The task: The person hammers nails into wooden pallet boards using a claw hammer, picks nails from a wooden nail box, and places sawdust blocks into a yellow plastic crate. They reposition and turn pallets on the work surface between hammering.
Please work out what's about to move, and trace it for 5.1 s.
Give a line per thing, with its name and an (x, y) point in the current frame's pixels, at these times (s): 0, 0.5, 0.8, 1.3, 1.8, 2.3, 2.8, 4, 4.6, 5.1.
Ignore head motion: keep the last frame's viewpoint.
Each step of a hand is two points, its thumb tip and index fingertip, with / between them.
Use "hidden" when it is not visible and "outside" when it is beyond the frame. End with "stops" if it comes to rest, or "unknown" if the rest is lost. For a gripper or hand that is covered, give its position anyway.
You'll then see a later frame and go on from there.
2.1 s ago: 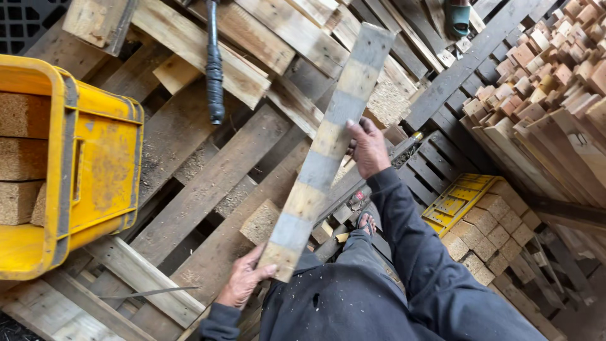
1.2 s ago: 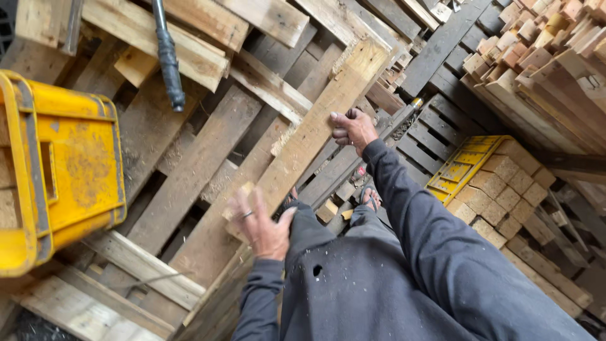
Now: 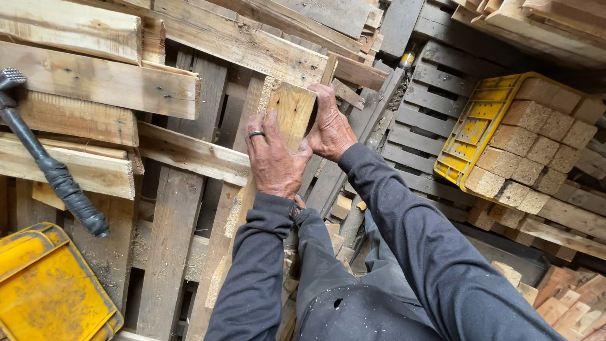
left hand: (308, 145)/(274, 111) (315, 145)/(279, 114) (316, 142)/(280, 112) (318, 133)/(278, 105) (284, 251)/(282, 235) outside outside outside outside outside
right hand: (289, 140)/(309, 87) (293, 138)/(313, 90) (292, 141)/(313, 87) (279, 141)/(304, 79) (309, 233)/(298, 220) outside outside outside outside outside

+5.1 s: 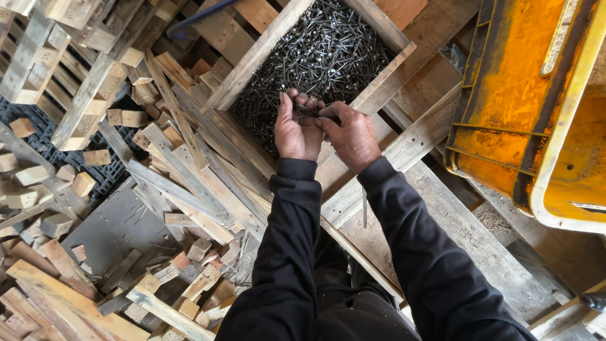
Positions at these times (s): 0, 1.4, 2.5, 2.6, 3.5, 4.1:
claw hammer: (595, 301) (595, 301) (595, 301) (595, 301) (595, 301) outside
bunch of nails: (307, 114) (281, 101) outside outside outside hidden
left hand: (277, 93)/(293, 92) (234, 82)/(276, 94) outside outside outside outside
right hand: (319, 121)/(323, 117) (382, 171)/(382, 156) outside outside outside outside

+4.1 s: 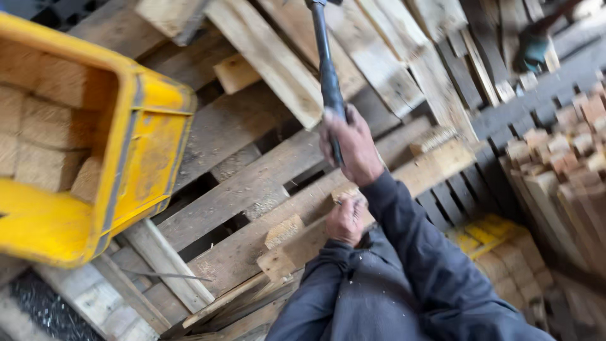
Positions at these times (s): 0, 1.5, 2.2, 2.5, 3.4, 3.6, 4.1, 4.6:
claw hammer: (328, 74) (480, 222) outside (475, 216) outside (474, 215) (458, 215) (441, 209)
bunch of nails: hidden hidden hidden (424, 140) (419, 142) (417, 146) (412, 155) (407, 164)
left hand: (361, 202)/(360, 198) (449, 167)/(449, 160) (432, 151)/(437, 138) (429, 141)/(430, 135) (425, 139)/(423, 141) (423, 140)/(422, 143) (432, 128)/(427, 135) (414, 143)/(421, 140)
right hand: (327, 116)/(330, 118) (473, 252)/(459, 243) (579, 277)/(542, 263) (471, 236)/(462, 250) outside (472, 232)/(462, 246) (454, 237)/(443, 250) (439, 231)/(428, 244)

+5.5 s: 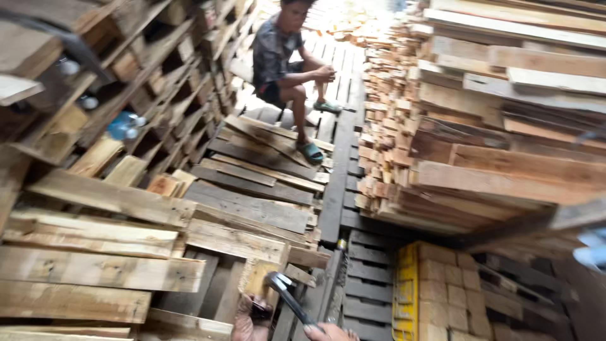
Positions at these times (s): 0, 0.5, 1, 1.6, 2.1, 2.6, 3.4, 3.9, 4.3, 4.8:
long wooden board: (248, 298) (248, 298) (248, 298) (248, 298) (248, 298) (248, 298) (248, 298) (248, 298) (248, 298) outside
claw hammer: (294, 305) (295, 304) (301, 302) (303, 292) (288, 285) (299, 225) (356, 248) (298, 270) (281, 297) (311, 322)
bunch of nails: (260, 312) (269, 313) (257, 298) (244, 281) (245, 282) (213, 291) (209, 291) hidden hidden hidden
left hand: (243, 299)/(252, 293) (256, 291)/(261, 292) (249, 294)/(253, 302) (249, 271)/(245, 267) (249, 272)/(246, 266) (205, 281)/(207, 280) (204, 283)/(204, 281) (197, 294)/(208, 298) outside outside
right hand: (306, 329)/(314, 336) (302, 319)/(314, 336) (311, 332)/(313, 340) (312, 312)/(318, 321) (304, 308)/(311, 315) (306, 278)/(315, 289) (346, 248)/(335, 247) (305, 297)/(313, 303) (298, 321)/(308, 325) (329, 340)/outside

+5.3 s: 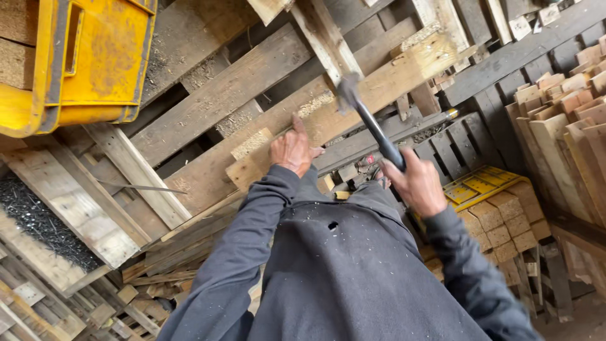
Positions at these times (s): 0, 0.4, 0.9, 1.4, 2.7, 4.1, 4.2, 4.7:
long wooden board: (339, 114) (348, 105) (354, 110) (354, 109) (353, 115) (348, 111) stops
claw hammer: (375, 130) (270, 70) (237, 89) (231, 117) (231, 117) (231, 117) (231, 117) (238, 109)
bunch of nails: hidden hidden hidden hidden hidden (277, 136) (267, 134) (226, 136)
left hand: (325, 152)/(288, 111) (329, 150)/(305, 124) (333, 150)/(310, 122) (330, 153)/(302, 116) (319, 157)/(300, 121) (282, 114)/(283, 122) (262, 113)/(272, 119) (222, 128)/(227, 120)
right hand: (382, 164)/(395, 158) (281, 98)/(291, 76) (257, 133)/(257, 103) (283, 164)/(278, 150) (350, 134)/(323, 139) (341, 165)/(334, 173) (332, 161)/(328, 172) (258, 136)/(264, 122)

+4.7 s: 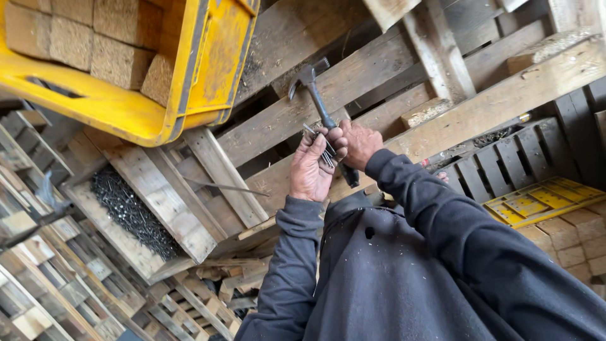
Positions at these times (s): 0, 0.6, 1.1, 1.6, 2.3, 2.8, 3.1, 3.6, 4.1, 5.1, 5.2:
claw hammer: (325, 116) (373, 100) (509, 183) (505, 178) (504, 169) (501, 164) outside outside (543, 176) (468, 177) (464, 177)
bunch of nails: (322, 147) (333, 150) (424, 126) (419, 118) (410, 107) (411, 101) (411, 103) (407, 102) (408, 103) (409, 157) (409, 155)
left hand: (319, 139)/(324, 131) (326, 134)/(333, 135) (444, 121)/(439, 116) (446, 120)/(446, 111) (416, 101)/(414, 94) (416, 95)/(412, 90) (419, 99)/(413, 93) (416, 95)/(411, 96) (414, 98)/(412, 92) (411, 136)/(412, 136) (412, 137)/(413, 139)
right hand: (339, 144)/(346, 129) (378, 140)/(383, 133) (487, 214)/(487, 219) (490, 210)/(484, 214) (497, 187)/(500, 199) (503, 183)/(502, 196) outside (542, 197)/(535, 194) (500, 196)/(498, 197) (456, 199)/(448, 204) (451, 196)/(444, 202)

